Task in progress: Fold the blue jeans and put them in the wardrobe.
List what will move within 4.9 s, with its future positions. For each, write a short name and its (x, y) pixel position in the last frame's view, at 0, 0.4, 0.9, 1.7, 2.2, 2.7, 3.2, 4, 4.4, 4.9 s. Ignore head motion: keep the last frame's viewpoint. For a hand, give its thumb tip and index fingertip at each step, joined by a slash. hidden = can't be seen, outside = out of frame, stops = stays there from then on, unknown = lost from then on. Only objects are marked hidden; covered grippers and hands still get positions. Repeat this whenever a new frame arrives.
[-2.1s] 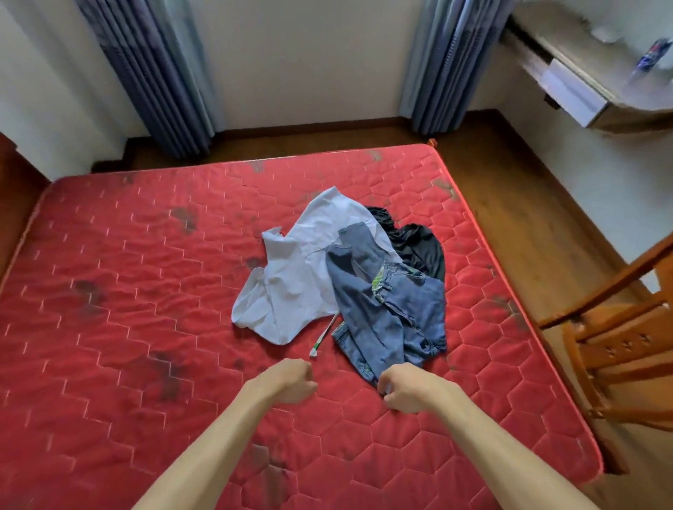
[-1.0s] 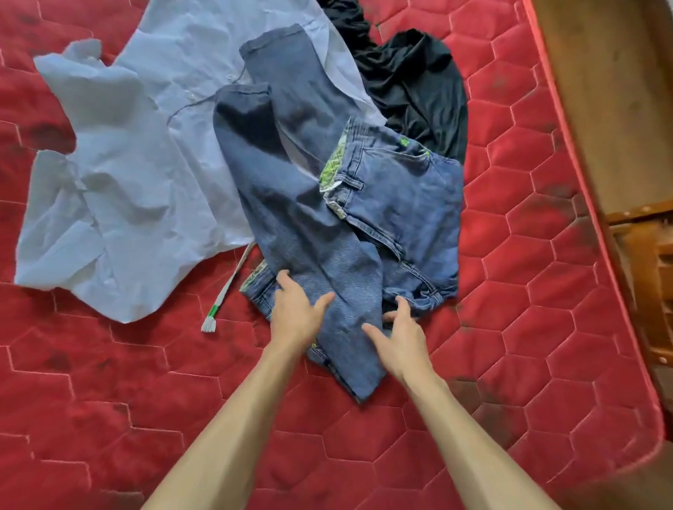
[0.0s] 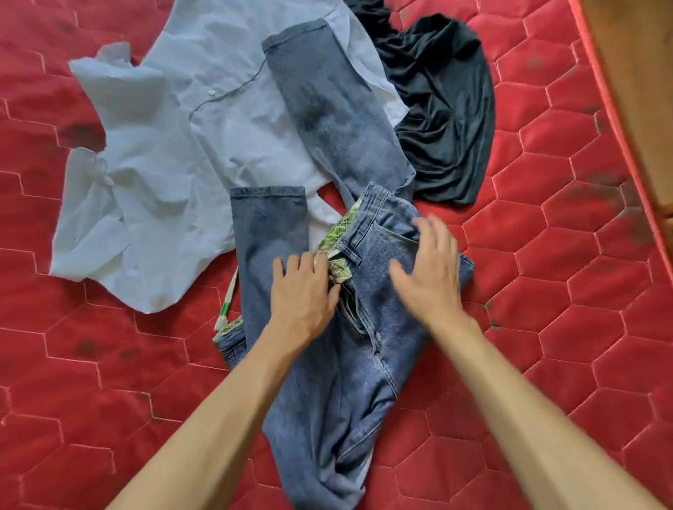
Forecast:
blue jeans: (347, 326) (325, 350) (348, 433) hidden hidden hidden hidden hidden hidden hidden
left hand: (335, 286)/(319, 261) (289, 340)/(231, 307) (253, 400)/(250, 335) unknown
right hand: (394, 259)/(417, 223) (355, 259)/(368, 251) (489, 311)/(493, 309) unknown

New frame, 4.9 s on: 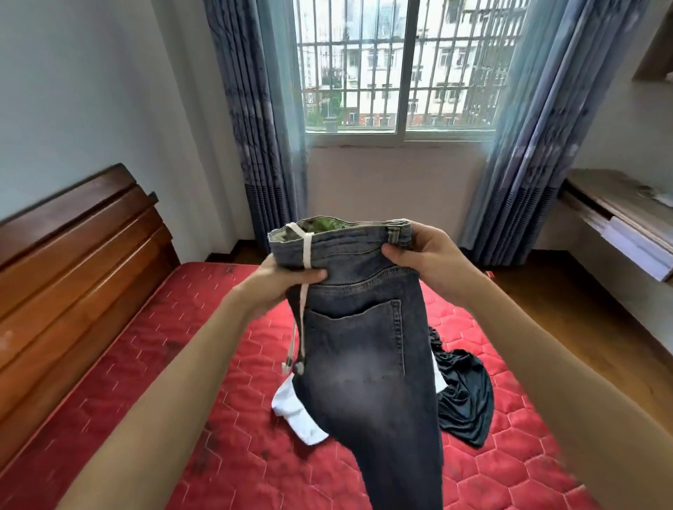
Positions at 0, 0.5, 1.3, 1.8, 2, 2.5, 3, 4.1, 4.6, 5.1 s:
blue jeans: (368, 373) (249, 299) outside outside outside outside outside outside outside outside
left hand: (330, 281)/(326, 255) (203, 183)/(195, 159) outside outside outside outside outside outside outside outside
right hand: (383, 253)/(374, 239) (283, 175)/(281, 159) outside outside outside outside outside (307, 495)/(318, 492) outside (324, 480)/(328, 504)

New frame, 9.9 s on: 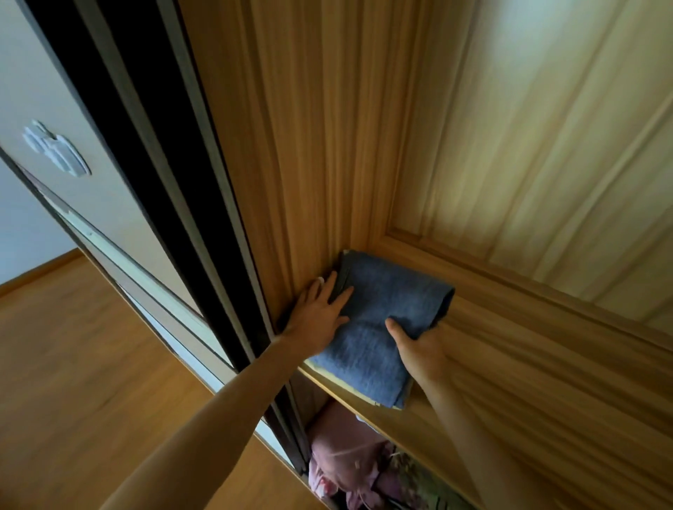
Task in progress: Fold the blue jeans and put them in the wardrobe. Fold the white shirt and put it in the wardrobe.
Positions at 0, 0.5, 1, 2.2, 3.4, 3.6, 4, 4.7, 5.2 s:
left hand: (348, 318)/(348, 285) (372, 335)/(369, 300) (336, 352)/(336, 327) outside unknown
right hand: (388, 317)/(414, 316) (390, 319)/(404, 291) (410, 358)/(403, 340) outside outside outside outside outside outside

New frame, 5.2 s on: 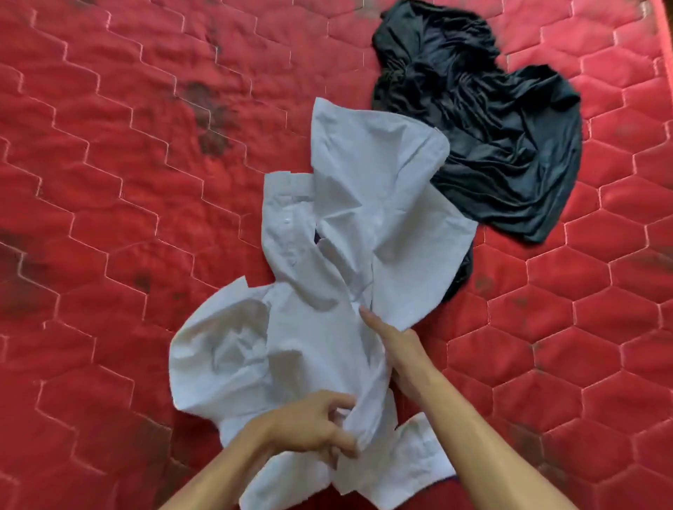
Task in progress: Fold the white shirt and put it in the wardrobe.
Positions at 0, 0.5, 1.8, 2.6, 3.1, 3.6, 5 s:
white shirt: (331, 305) (359, 351) hidden hidden hidden hidden (229, 371)
left hand: (356, 459)/(361, 435) (290, 389)/(270, 375) unknown
right hand: (355, 318)/(360, 323) (403, 371)/(401, 379) unknown

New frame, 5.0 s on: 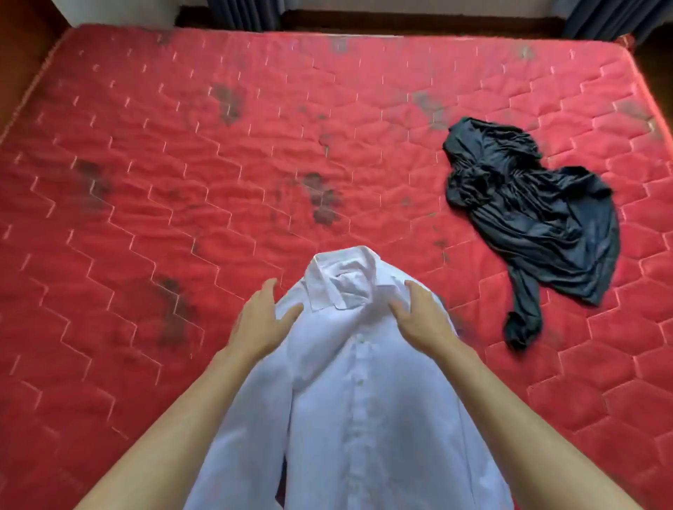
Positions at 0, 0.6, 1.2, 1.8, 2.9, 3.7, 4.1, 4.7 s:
white shirt: (357, 400) (363, 412) (316, 419) (325, 423) (285, 436) (193, 453) (301, 420) (339, 404)
left hand: (301, 306)/(273, 281) (192, 404)/(192, 407) (154, 431)/(153, 435) (269, 485)/(267, 495) (131, 423)/(118, 438) (56, 325)/(55, 350) (218, 346)/(222, 327) (262, 355)/(238, 322)
right hand: (391, 299)/(409, 281) (295, 448)/(301, 428) (247, 502)/(245, 475) (300, 488)/(295, 500) (146, 462)/(173, 430) (20, 405)/(57, 367) (370, 376)/(356, 374) (390, 374)/(400, 371)

